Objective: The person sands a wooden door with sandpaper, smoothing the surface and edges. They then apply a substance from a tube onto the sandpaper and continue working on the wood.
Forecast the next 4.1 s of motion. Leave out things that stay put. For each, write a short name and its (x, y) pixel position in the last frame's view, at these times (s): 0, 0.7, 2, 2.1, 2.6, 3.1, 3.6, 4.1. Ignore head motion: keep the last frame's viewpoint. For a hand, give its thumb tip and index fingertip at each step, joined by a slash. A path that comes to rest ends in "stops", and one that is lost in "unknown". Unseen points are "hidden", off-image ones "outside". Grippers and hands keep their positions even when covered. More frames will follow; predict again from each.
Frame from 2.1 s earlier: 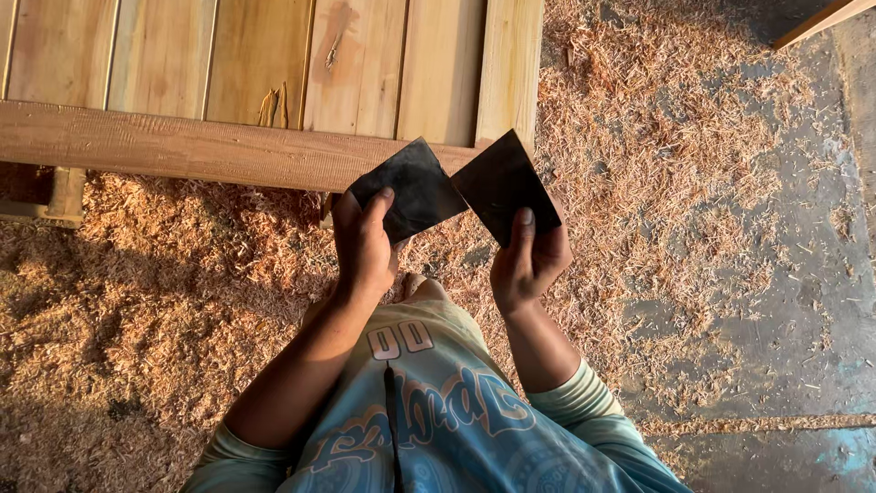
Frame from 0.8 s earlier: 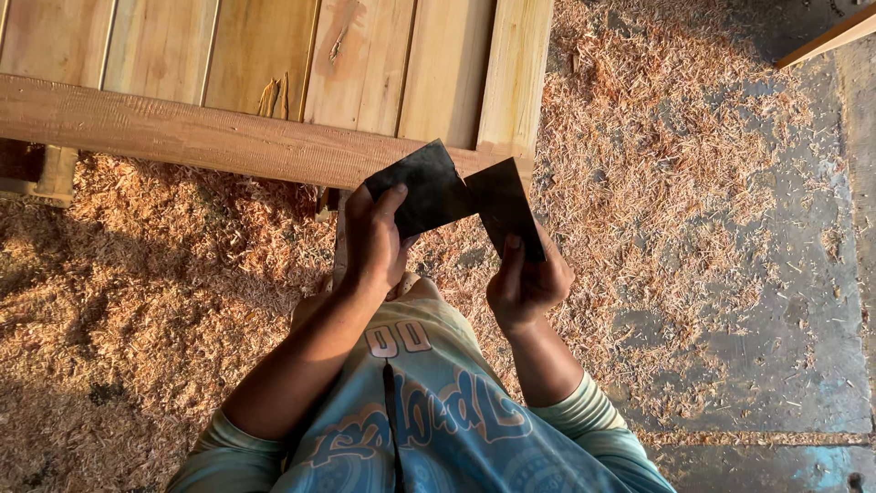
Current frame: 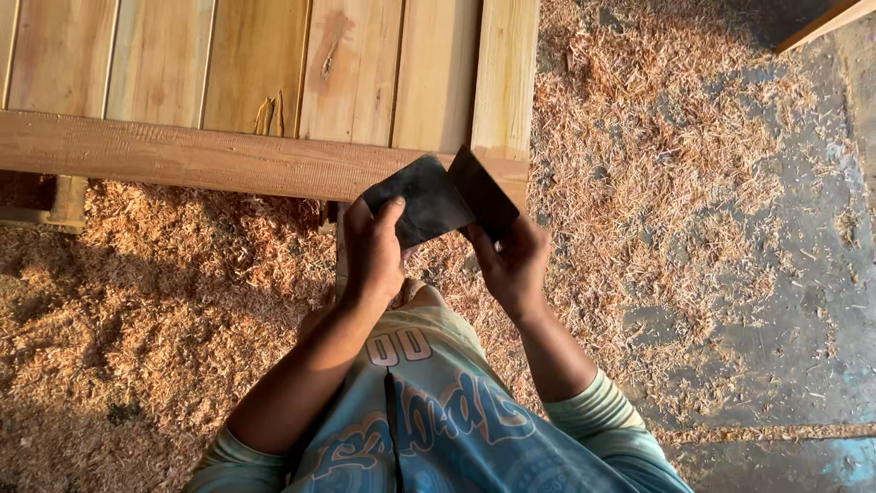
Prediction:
dark square metal scraper: (418, 201) (420, 220) (402, 195) (407, 204) (380, 169) (335, 244) (293, 303) (289, 266)
dark square metal scraper: (483, 193) (533, 194) (491, 200) (485, 205) (456, 239) (442, 258) (381, 242) (331, 254)
left hand: (398, 193)/(401, 182) (404, 204)/(410, 201) (388, 192)/(389, 195) (393, 195)/(392, 198) (362, 176)/(360, 167) (318, 245)/(320, 240) (273, 309)/(279, 300) (289, 286)/(285, 266)
right hand: (474, 222)/(477, 209) (537, 172)/(540, 171) (478, 186)/(495, 176) (471, 193)/(489, 181) (453, 231)/(470, 224) (444, 260)/(447, 255) (377, 248)/(378, 245) (336, 250)/(336, 251)

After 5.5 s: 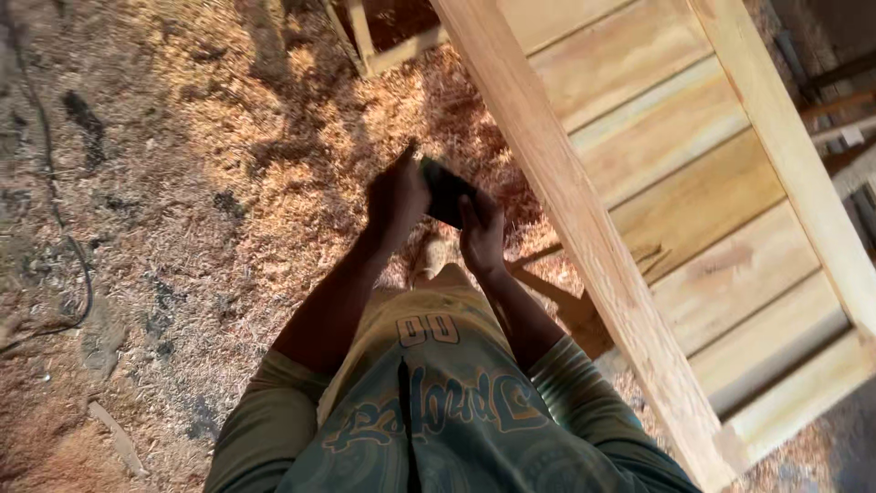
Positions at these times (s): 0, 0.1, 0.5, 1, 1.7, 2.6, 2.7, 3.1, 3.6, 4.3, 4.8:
dark square metal scraper: (409, 156) (394, 138) (362, 111) (372, 83) outside outside outside outside outside outside outside
dark square metal scraper: (449, 193) (450, 175) (475, 133) (397, 19) outside outside outside outside outside outside outside
left hand: (422, 176)/(412, 136) (412, 161)/(400, 119) (341, 98)/(345, 88) (356, 70)/(365, 75) outside outside outside outside outside outside outside
right hand: (464, 201)/(456, 192) (468, 179)/(459, 170) (488, 140)/(483, 126) (416, 31)/(388, 7) outside outside outside outside outside outside outside

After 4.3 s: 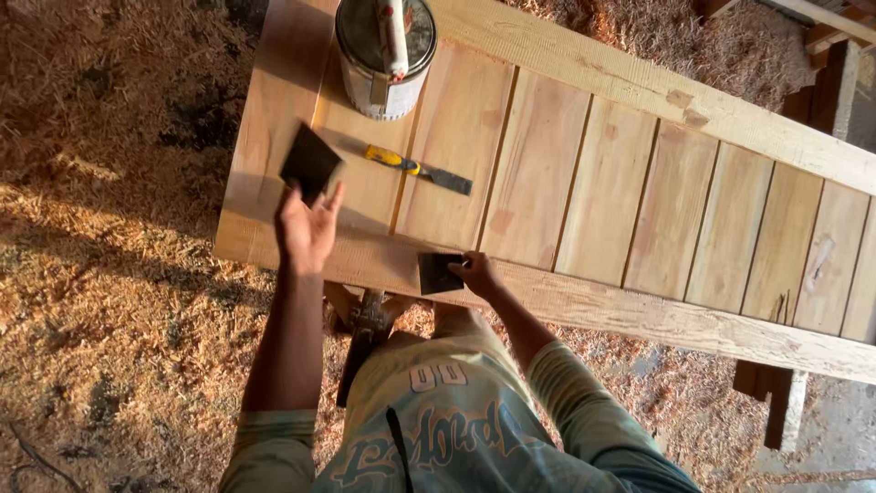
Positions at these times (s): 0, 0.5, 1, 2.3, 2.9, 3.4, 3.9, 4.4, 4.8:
dark square metal scraper: (311, 162) (288, 15) (428, 66) (496, 218) (490, 212) (482, 222) (483, 209) (473, 221) (478, 222)
tin can of wood filler: (385, 58) (361, 58) (491, 112) (632, 179) stops
round metal can lid: (383, 30) (383, 30) (513, 97) (610, 176) (610, 176) (610, 176) (596, 177) (680, 184) (627, 237)
small white and red tube: (396, 33) (387, 29) (521, 100) (643, 174) (675, 176) (588, 267) stops
flat wooden stir stick: (379, 90) (353, 104) (489, 174) (622, 243) stops
left hand: (296, 186)/(301, 166) (288, 35)/(308, 28) (422, 78)/(429, 76) (488, 227)/(488, 227) (482, 225)/(482, 222) (475, 233)/(476, 232) (476, 219)/(477, 219) (465, 231)/(467, 231) (470, 232)/(471, 232)
right hand: (451, 265)/(461, 258) (396, 98)/(440, 44) (508, 154)/(535, 112) (631, 221)/(648, 183) (652, 196)/(654, 201) (578, 275)/(591, 280) (641, 190)/(642, 190) (744, 202)/(744, 201) (625, 252)/(624, 265)

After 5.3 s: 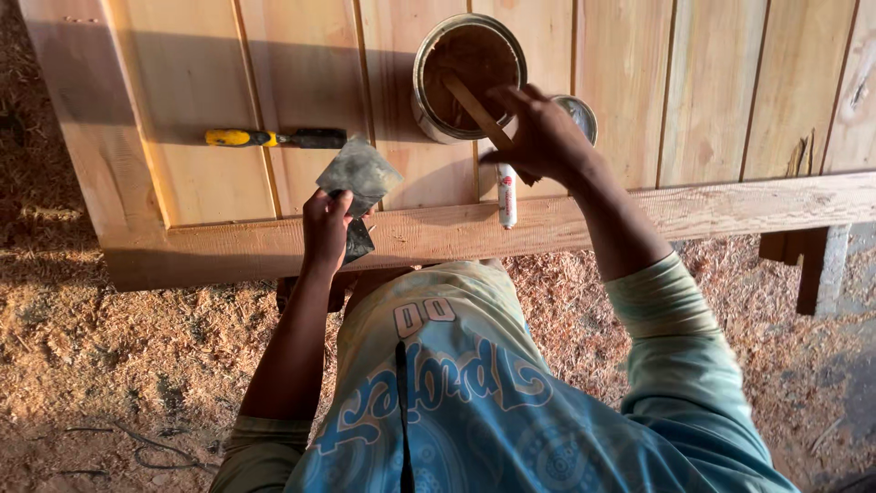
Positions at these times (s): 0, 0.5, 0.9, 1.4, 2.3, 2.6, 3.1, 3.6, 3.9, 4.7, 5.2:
dark square metal scraper: (359, 175) (365, 193) (372, 168) (414, 84) (532, 118) (537, 123) (589, 131) (565, 101) (427, 78) (356, 201) (316, 242)
dark square metal scraper: (357, 242) (357, 242) (357, 242) (357, 242) (357, 242) (357, 242) (357, 242) (357, 242) (357, 242) (357, 242) (378, 253)
flat wooden stir stick: (482, 118) (466, 95) (521, 86) (595, 62) (705, 148) (758, 160) (797, 202) (844, 171) (669, 98) (521, 85) (521, 85)
left hand: (349, 194)/(353, 191) (351, 205)/(353, 198) (357, 180)/(363, 173) (389, 88)/(404, 81) (495, 109)/(517, 105) (501, 105)/(511, 105) (565, 111)/(579, 109) (541, 79)/(557, 76) (398, 81)/(415, 74) (335, 211)/(343, 199) (321, 273)/(298, 255)
right hand: (501, 145)/(501, 102) (480, 94)/(507, 102) (556, 96)/(574, 107) (654, 84)/(664, 100) (757, 169)/(743, 149) (800, 183)/(791, 164) outside/(865, 236) outside/(867, 186) (688, 103)/(673, 100) (501, 206)/(500, 199) (343, 231)/(326, 196)

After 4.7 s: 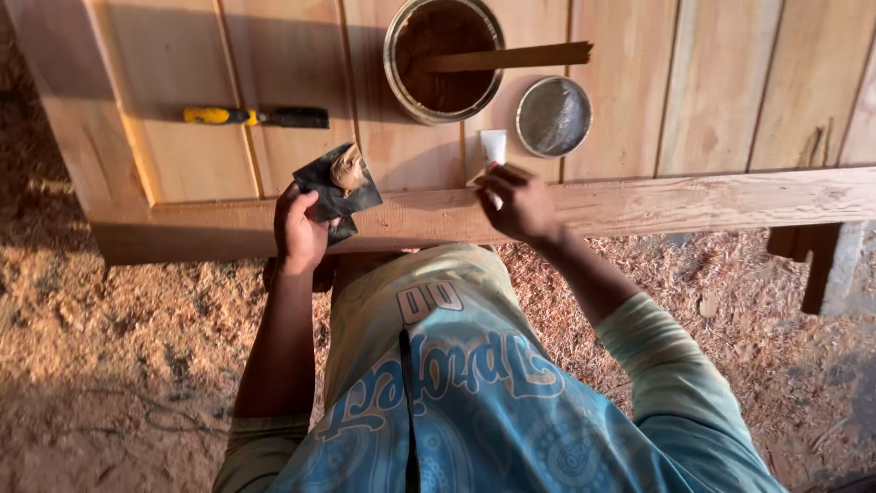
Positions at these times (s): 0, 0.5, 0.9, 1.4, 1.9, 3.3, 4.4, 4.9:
dark square metal scraper: (337, 182) (301, 236) (336, 263) (398, 207) (415, 219) (423, 223) stops
dark square metal scraper: (342, 229) (361, 239) (375, 246) (568, 252) (641, 282) (730, 358) (749, 356) (734, 341)
small white and red tube: (494, 153) (494, 153) (494, 153) (494, 153) (494, 153) (653, 268) (639, 291) (641, 295)
left hand: (309, 193)/(317, 181) (297, 256)/(274, 237) (312, 264)/(314, 246) (378, 212)/(378, 199) (395, 226)/(379, 209) (650, 285)/(683, 271) (650, 303)/(655, 302) (650, 302)/(656, 303)
right hand: (479, 190)/(479, 183) (328, 212)/(310, 177) (382, 235)/(383, 221) (579, 243)/(576, 236) (655, 261)/(637, 261) (713, 325)/(712, 316) (715, 308)/(707, 295) (705, 296)/(693, 280)

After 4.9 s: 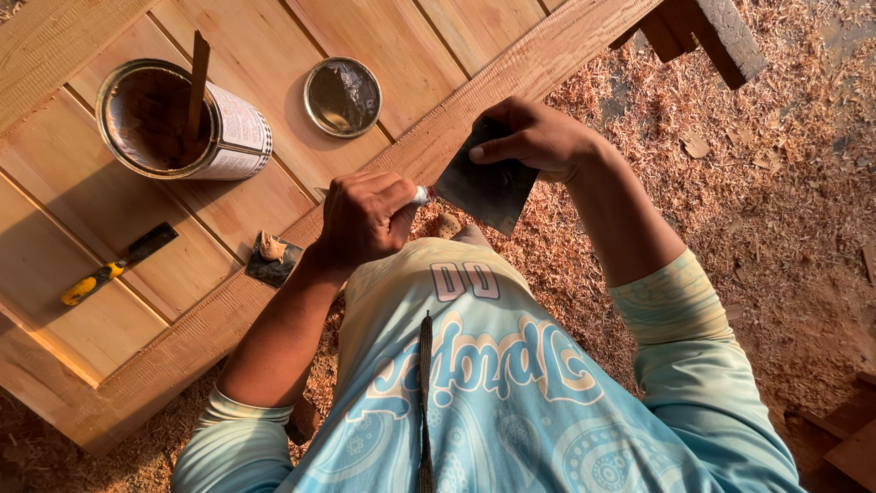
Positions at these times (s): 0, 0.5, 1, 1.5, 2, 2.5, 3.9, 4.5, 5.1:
dark square metal scraper: (487, 179) (491, 179) (518, 197) (524, 205) (514, 187) (511, 130) (523, 151) (522, 168) (519, 178)
small white and red tube: (418, 196) (395, 170) (435, 228) (436, 238) (436, 232) (373, 168) (373, 160) (390, 163) (401, 169)
left hand: (411, 198)/(414, 195) (404, 172)/(407, 152) (440, 232)/(432, 217) (440, 244)/(429, 236) (417, 238)/(427, 220) (350, 134)/(362, 122) (382, 175)/(366, 107) (394, 171)/(389, 155) (393, 183)/(400, 165)
right hand: (479, 156)/(473, 149) (493, 147)/(486, 148) (515, 172)/(524, 166) (511, 187)/(507, 173) (498, 171)/(494, 159) (518, 103)/(500, 105) (530, 126)/(517, 120) (533, 141)/(521, 133) (528, 143)/(523, 140)

